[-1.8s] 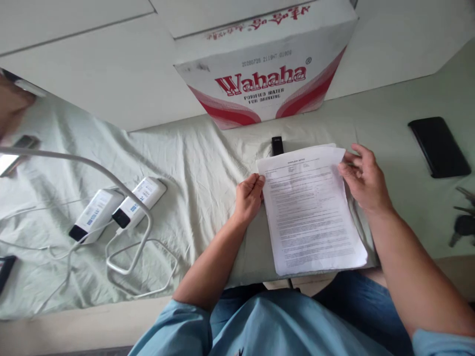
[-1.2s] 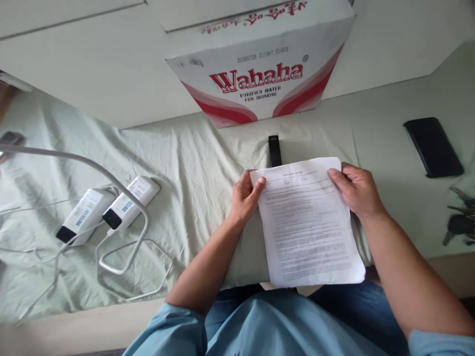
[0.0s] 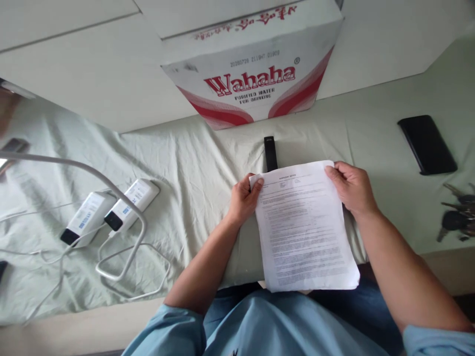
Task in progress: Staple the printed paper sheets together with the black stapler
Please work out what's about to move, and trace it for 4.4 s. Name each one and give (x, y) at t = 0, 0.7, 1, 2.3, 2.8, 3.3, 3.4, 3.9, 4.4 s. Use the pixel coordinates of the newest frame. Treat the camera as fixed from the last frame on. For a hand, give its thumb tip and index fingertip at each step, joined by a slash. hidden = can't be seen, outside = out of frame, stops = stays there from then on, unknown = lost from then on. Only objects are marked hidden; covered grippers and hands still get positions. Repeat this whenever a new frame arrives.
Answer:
stack of printed paper sheets: (305, 226) (316, 229) (317, 225) (320, 223) (316, 217) (305, 209) (306, 207) (315, 205) (312, 206)
left hand: (266, 177)/(256, 190) (263, 175)/(261, 185) (260, 175)/(267, 162) (265, 176)/(279, 168) (253, 161)/(257, 185) (260, 167)/(251, 180) (260, 167)/(255, 178) (262, 169)/(262, 177) (261, 170)/(261, 180)
right hand: (323, 167)/(333, 182) (329, 169)/(345, 181) (330, 166)/(342, 179) (328, 164)/(336, 174) (334, 159)/(335, 165) (325, 172)/(334, 166) (330, 169)/(339, 167) (352, 159)/(358, 155) (347, 160)/(348, 156)

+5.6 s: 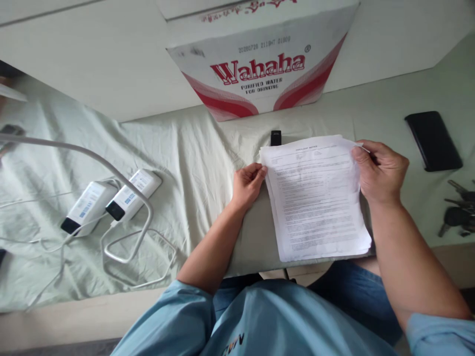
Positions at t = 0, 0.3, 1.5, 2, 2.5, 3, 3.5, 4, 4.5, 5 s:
stack of printed paper sheets: (315, 200) (314, 198) (312, 197) (311, 196) (314, 205) (315, 218) (316, 219) (319, 219) (319, 217) (318, 213)
left hand: (271, 166)/(263, 179) (270, 164)/(262, 179) (267, 164)/(263, 176) (268, 164)/(261, 177) (267, 168)/(261, 182) (278, 176)/(275, 185) (280, 177)/(271, 189) (273, 176)/(273, 177) (266, 169)/(266, 165) (267, 167)/(270, 166)
right hand: (351, 150)/(349, 146) (354, 149)/(352, 149) (345, 151)/(344, 149) (339, 148)/(350, 134) (333, 155)/(336, 158) (330, 157)/(333, 170) (329, 156)/(334, 168) (330, 161)/(344, 174) (335, 159)/(347, 171) (334, 154)/(343, 166)

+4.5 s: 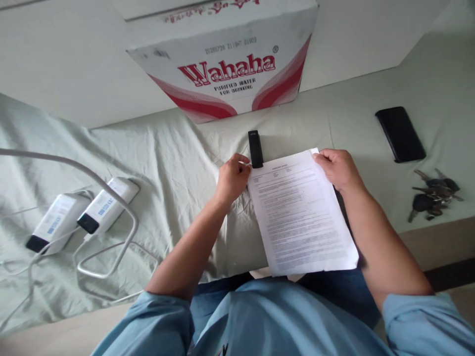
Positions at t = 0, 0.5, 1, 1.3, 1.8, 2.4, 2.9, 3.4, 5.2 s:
stack of printed paper sheets: (301, 214) (301, 209) (301, 207) (305, 204) (304, 207) (305, 204) (309, 213) (290, 196) (287, 195)
black stapler: (255, 148) (255, 148) (255, 148) (255, 148) (255, 148) (255, 149) (251, 136) stops
left hand: (249, 169)/(248, 166) (249, 168)/(252, 166) (249, 167)/(252, 169) (249, 167)/(252, 169) (250, 168)/(254, 169) (247, 173)/(264, 163) (242, 161)/(245, 153) unknown
right hand: (313, 156)/(325, 167) (313, 151)/(322, 163) (311, 153)/(316, 158) (316, 168)/(323, 171) (313, 160)/(319, 167) (314, 158)/(319, 164) (319, 168)/(322, 171) (311, 156)/(318, 154) (316, 153)/(317, 149)

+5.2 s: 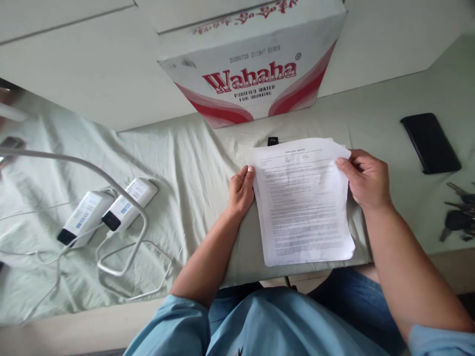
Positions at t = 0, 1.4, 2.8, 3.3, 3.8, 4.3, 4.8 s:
stack of printed paper sheets: (302, 203) (301, 204) (295, 200) (298, 204) (301, 218) (312, 231) (310, 233)

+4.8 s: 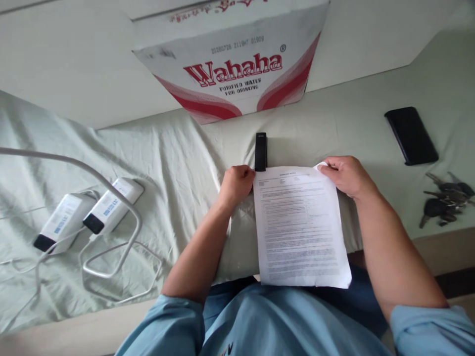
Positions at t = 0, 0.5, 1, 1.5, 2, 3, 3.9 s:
stack of printed paper sheets: (301, 226) (297, 223) (304, 227) (294, 200) (280, 188) (284, 189) (282, 193)
black stapler: (260, 151) (261, 150) (259, 152) (264, 138) hidden hidden hidden
left hand: (253, 173)/(251, 182) (246, 176)/(259, 158) (250, 174)/(254, 156) (251, 176)/(249, 194) (242, 167)/(243, 171) (231, 169)/(234, 173) (230, 169)/(237, 185)
right hand: (314, 167)/(327, 177) (316, 164)/(327, 173) (311, 173)/(316, 181) (324, 146)/(326, 153) (311, 164)/(322, 154) (319, 152)/(325, 155) (313, 155)/(320, 158)

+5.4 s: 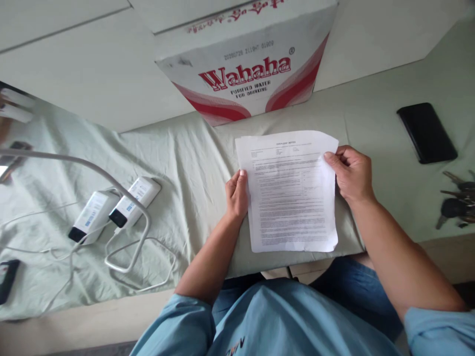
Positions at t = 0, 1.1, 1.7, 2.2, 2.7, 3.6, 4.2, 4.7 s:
stack of printed paper sheets: (289, 191) (288, 195) (289, 195) (287, 194) (294, 202) (312, 230) (316, 218) (314, 217)
left hand: (244, 168)/(250, 183) (247, 169)/(256, 179) (249, 170)/(257, 180) (252, 171)/(255, 185) (258, 174)/(266, 183) (262, 178)/(263, 183) (261, 167)/(263, 166) (262, 166)/(263, 162)
right hand: (321, 152)/(328, 159) (317, 156)/(325, 163) (317, 157)/(325, 164) (331, 142)/(330, 143) (328, 148)/(326, 160) (323, 174)/(340, 180) (333, 163)/(352, 172) (332, 164)/(350, 173)

